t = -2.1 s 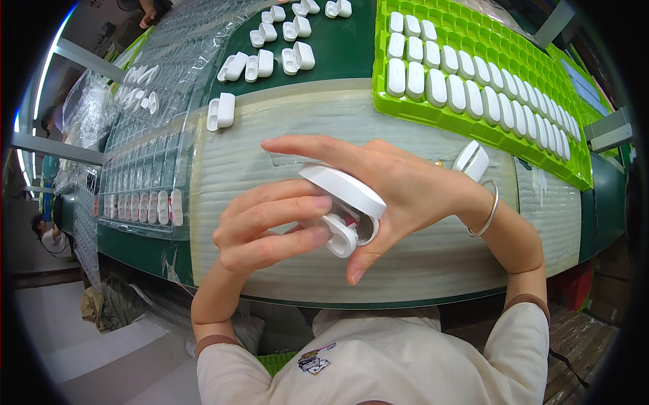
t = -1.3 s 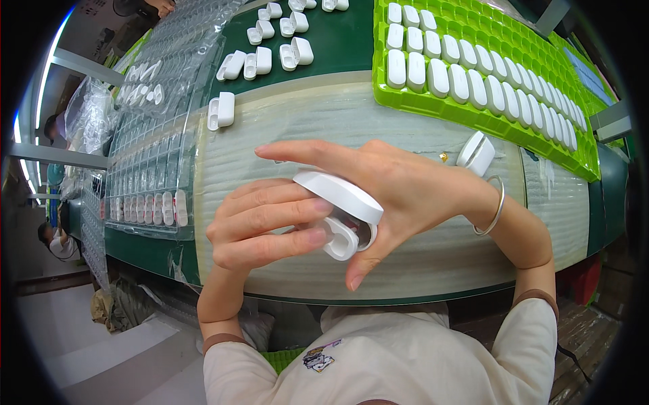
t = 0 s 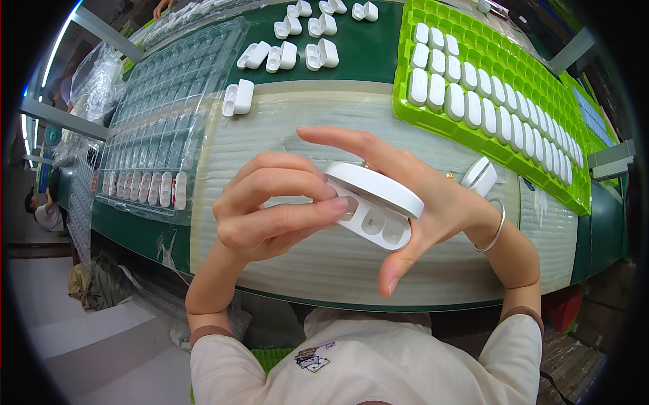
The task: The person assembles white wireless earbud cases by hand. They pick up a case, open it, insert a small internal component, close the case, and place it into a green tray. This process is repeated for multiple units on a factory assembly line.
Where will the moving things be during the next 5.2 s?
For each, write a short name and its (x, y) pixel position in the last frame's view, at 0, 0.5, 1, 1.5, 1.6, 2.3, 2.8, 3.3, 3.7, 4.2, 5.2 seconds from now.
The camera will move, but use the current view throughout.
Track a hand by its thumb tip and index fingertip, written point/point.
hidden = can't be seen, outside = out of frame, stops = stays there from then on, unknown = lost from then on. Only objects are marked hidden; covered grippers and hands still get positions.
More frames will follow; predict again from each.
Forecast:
white earbud case: (373, 202) (375, 204) (373, 211) (372, 209) (374, 209) (367, 222) (366, 214) (367, 208) (369, 201) (375, 197) (365, 181)
white earbud case insert with battery: (368, 220) (366, 221) (367, 227) (363, 225) (366, 229) (339, 250) (339, 239) (349, 234) (356, 225) (368, 218) (364, 203)
left hand: (337, 219)/(342, 208) (337, 222)/(338, 209) (336, 222)/(338, 216) (338, 224)/(331, 215) (339, 224)/(335, 215) (325, 227)/(331, 226) (328, 215)/(332, 215) (330, 215)/(334, 209) (333, 214)/(340, 205) (336, 216)/(351, 199) (353, 201)/(354, 182)
right hand: (387, 304)/(313, 159) (387, 308)/(311, 164) (383, 311)/(311, 172) (388, 313)/(305, 158) (390, 315)/(305, 158) (356, 304)/(308, 152) (355, 300)/(306, 143) (360, 302)/(305, 141) (361, 298)/(308, 138) (375, 305)/(310, 143) (354, 282)/(314, 123)

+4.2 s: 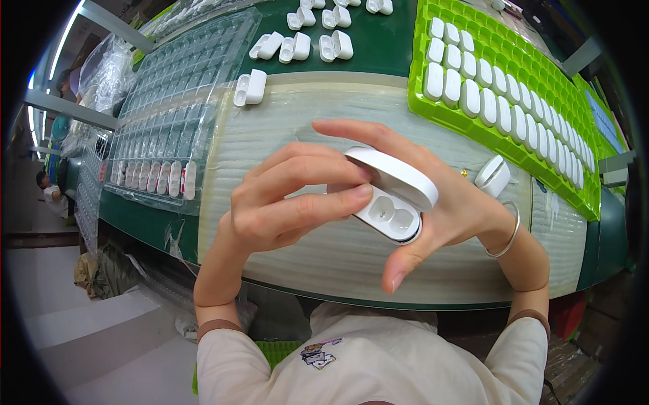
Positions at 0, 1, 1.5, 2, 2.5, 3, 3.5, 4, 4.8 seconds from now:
white earbud case: (392, 190) (383, 173) (377, 165) (391, 193) (386, 213) (398, 242) (390, 216) (386, 210) (385, 204)
white earbud case insert with battery: (383, 212) (380, 197) (379, 164) (392, 181) (387, 212) (397, 259) (384, 224) (387, 220) (379, 220)
left hand: (350, 208)/(367, 191) (368, 194)/(371, 174) (363, 187)/(344, 149) (358, 251)/(354, 197) (251, 192)/(235, 149) (227, 257)/(246, 164) (341, 301)/(385, 229) (300, 188)/(264, 219) (360, 243)/(338, 232)
right hand: (387, 302)/(326, 133) (368, 277)/(330, 113) (397, 228)/(328, 105) (490, 153)/(314, 156) (490, 228)/(322, 187) (477, 330)/(315, 220) (433, 270)/(325, 205) (467, 289)/(323, 187) (415, 312)/(330, 164)

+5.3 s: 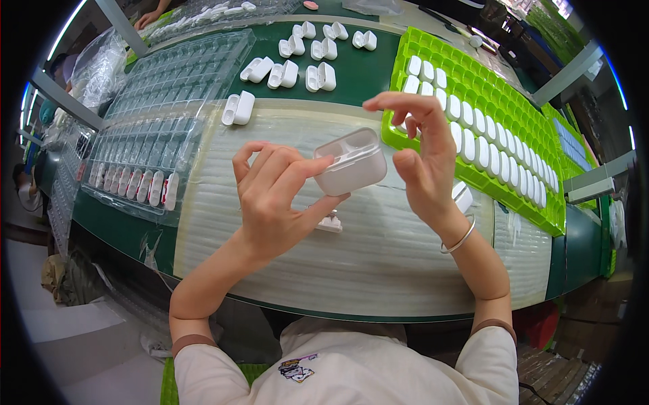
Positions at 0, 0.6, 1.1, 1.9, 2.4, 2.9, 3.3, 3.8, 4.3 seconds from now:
white earbud case: (350, 163) (346, 186) (348, 199) (364, 193) (359, 200) (353, 195) (362, 196) (358, 189) (352, 190)
white earbud case insert with battery: (350, 158) hidden hidden (365, 207) (362, 214) (353, 206) (362, 207) (357, 198) (353, 199)
left hand: (339, 197)/(327, 171) (355, 205)/(319, 202) (359, 218)/(328, 215) (347, 203)/(319, 188) (362, 261)/(351, 222) (320, 201)/(298, 186) (349, 228)/(341, 152) (346, 213)/(338, 154) (339, 198)/(344, 169)
right hand: (364, 165)/(374, 116) (366, 132)/(350, 169) (359, 141)/(352, 183) (365, 221)/(361, 175) (361, 230)/(363, 181) (353, 224)/(357, 171) (358, 217)/(375, 158) (355, 214)/(366, 158) (355, 215)/(362, 163)

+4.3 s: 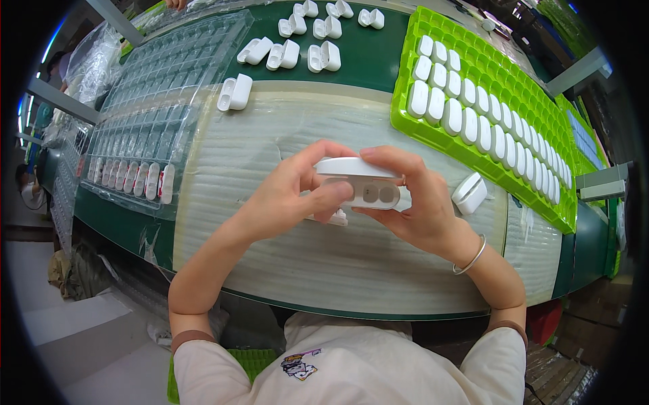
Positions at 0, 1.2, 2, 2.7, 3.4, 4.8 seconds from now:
white earbud case: (359, 182) (375, 171) (365, 173) (368, 175) (364, 177) (573, 183)
white earbud case insert with battery: (360, 192) (373, 183) (371, 191) hidden hidden hidden
left hand: (344, 191)/(350, 158) (289, 168)/(288, 128) (354, 245)/(351, 216) (359, 214)/(353, 147) (351, 202)/(354, 152) (316, 165)/(322, 124)
right hand: (362, 208)/(370, 153) (368, 203)/(386, 139) (360, 208)/(375, 143) (367, 194)/(362, 136) (364, 189)/(354, 142) (568, 184)/(564, 178)

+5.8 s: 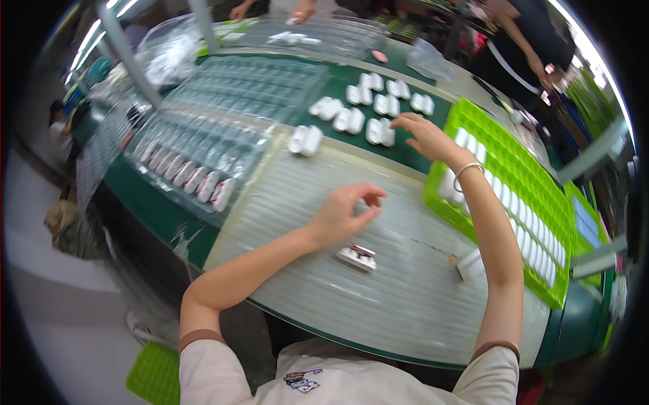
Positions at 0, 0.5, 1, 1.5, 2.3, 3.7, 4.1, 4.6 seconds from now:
white earbud case: (380, 132) (387, 147) (388, 194) (422, 217) (403, 253) (423, 262) (424, 267) (422, 268)
white earbud case insert with battery: (141, 149) (147, 158) (160, 117) (410, 181) (402, 224) (405, 280) (403, 289) (401, 288)
left hand: (374, 212)/(381, 196) (159, 135)/(157, 133) (168, 119)/(163, 111) (391, 194)/(383, 158) (382, 239)/(381, 224) (387, 278)/(399, 269) (383, 282)/(399, 276) (382, 282)/(401, 277)
right hand: (407, 143)/(393, 130) (393, 165)/(398, 157) (396, 211)/(397, 204) (411, 237)/(414, 204) (402, 262)/(390, 233) (398, 318)/(400, 201) (399, 332)/(404, 200) (392, 325)/(406, 198)

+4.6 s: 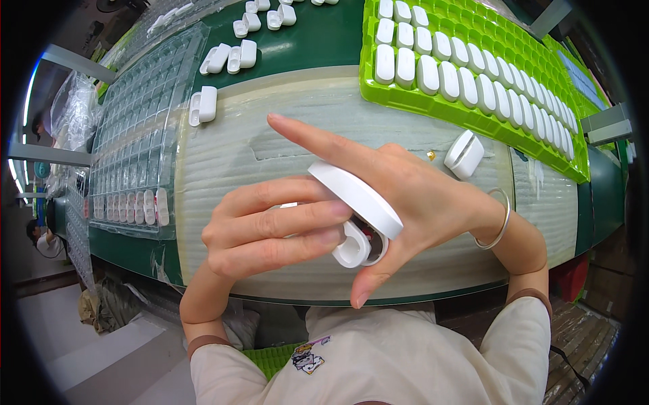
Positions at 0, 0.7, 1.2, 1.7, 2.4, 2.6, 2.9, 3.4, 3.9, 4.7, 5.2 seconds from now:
white earbud case: (361, 210) (362, 194) (303, 134) (320, 160) (328, 175) (318, 150) (334, 145) (349, 183) (347, 143) (586, 157) (578, 148)
white earbud case insert with battery: (348, 243) (359, 221) (299, 128) hidden hidden hidden (340, 161) (355, 203) (350, 153) hidden hidden
left hand: (325, 238)/(337, 231) (340, 206)/(336, 205) (316, 169)/(271, 128) (340, 181)/(294, 186) (346, 191)/(312, 210) (330, 170)/(298, 181) (324, 167)/(282, 161) (346, 226)/(305, 201) (345, 194)/(298, 149) (277, 132)/(264, 107) (283, 128)/(271, 107)
right hand: (352, 301)/(283, 115) (367, 323)/(299, 103) (337, 169)/(333, 55) (304, 101)/(319, 138) (318, 102)/(326, 163) (297, 111)/(304, 123) (345, 185)/(320, 109) (362, 232)/(350, 142) (366, 175)/(360, 109) (587, 161)/(586, 150) (575, 145)/(567, 128)

